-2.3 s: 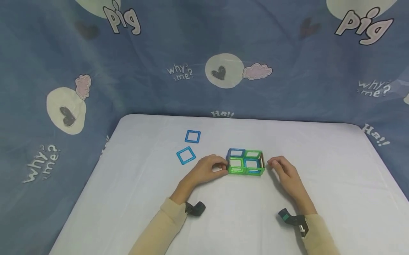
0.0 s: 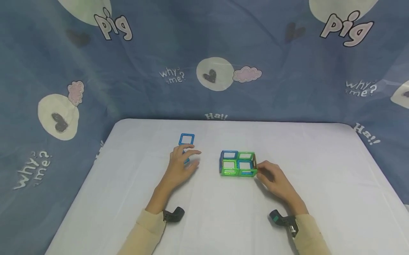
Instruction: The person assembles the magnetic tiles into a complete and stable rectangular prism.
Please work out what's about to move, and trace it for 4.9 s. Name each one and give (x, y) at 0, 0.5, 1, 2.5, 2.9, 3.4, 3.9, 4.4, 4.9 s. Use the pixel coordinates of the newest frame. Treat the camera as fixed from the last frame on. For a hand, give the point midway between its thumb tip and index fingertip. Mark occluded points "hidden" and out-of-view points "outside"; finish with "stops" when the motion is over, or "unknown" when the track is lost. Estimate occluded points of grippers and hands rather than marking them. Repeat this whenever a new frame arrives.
light blue square magnetic tile: (183, 159) (183, 159) (181, 159) (189, 157) (195, 155) (205, 156) (213, 156) (221, 153) (230, 153)
left hand: (193, 156) (183, 157) (180, 156) (188, 157) (193, 156) (204, 157) (212, 157) (219, 153) (228, 153)

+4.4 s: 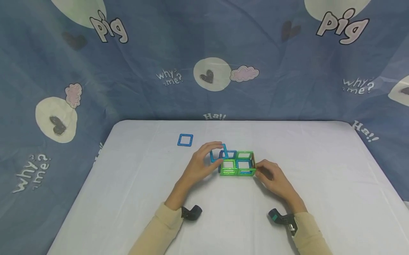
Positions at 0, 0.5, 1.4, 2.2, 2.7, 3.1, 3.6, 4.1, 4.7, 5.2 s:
light blue square magnetic tile: (219, 153) (228, 153) (240, 154) (249, 160) stops
left hand: (217, 153) (226, 153) (238, 156) (247, 162) stops

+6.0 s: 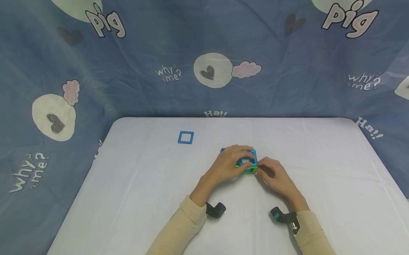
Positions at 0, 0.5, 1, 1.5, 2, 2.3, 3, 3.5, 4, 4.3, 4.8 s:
blue square magnetic tile: (186, 137) (186, 137) (186, 137) (186, 137) (186, 137) (186, 137) (188, 138) (192, 140) (193, 138) (195, 136) (200, 134)
left hand: (246, 161) (242, 154) (233, 147) (216, 138) (196, 136) (188, 135) (189, 138) (191, 141) (191, 140) (193, 139) (197, 138)

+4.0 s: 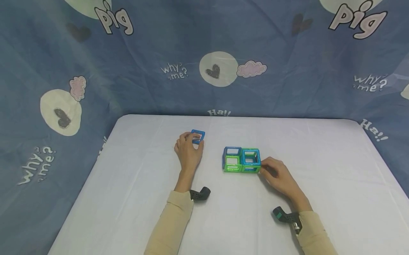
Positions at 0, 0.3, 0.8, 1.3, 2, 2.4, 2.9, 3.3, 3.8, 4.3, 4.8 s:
blue square magnetic tile: (197, 137) (200, 134) (204, 132) (210, 132) (217, 135) (221, 138) (226, 142) (229, 144) (231, 148) stops
left hand: (195, 138) (197, 137) (201, 136) (205, 137) (211, 142) (214, 144) (219, 147) (221, 150) (223, 152) stops

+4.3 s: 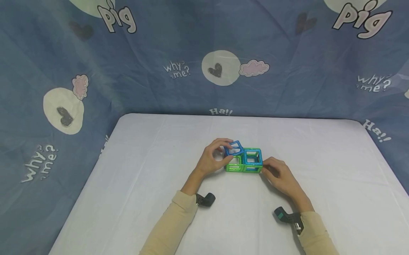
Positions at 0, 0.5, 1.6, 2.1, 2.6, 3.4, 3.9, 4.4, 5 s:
blue square magnetic tile: (233, 149) (235, 150) (235, 152) (235, 154) stops

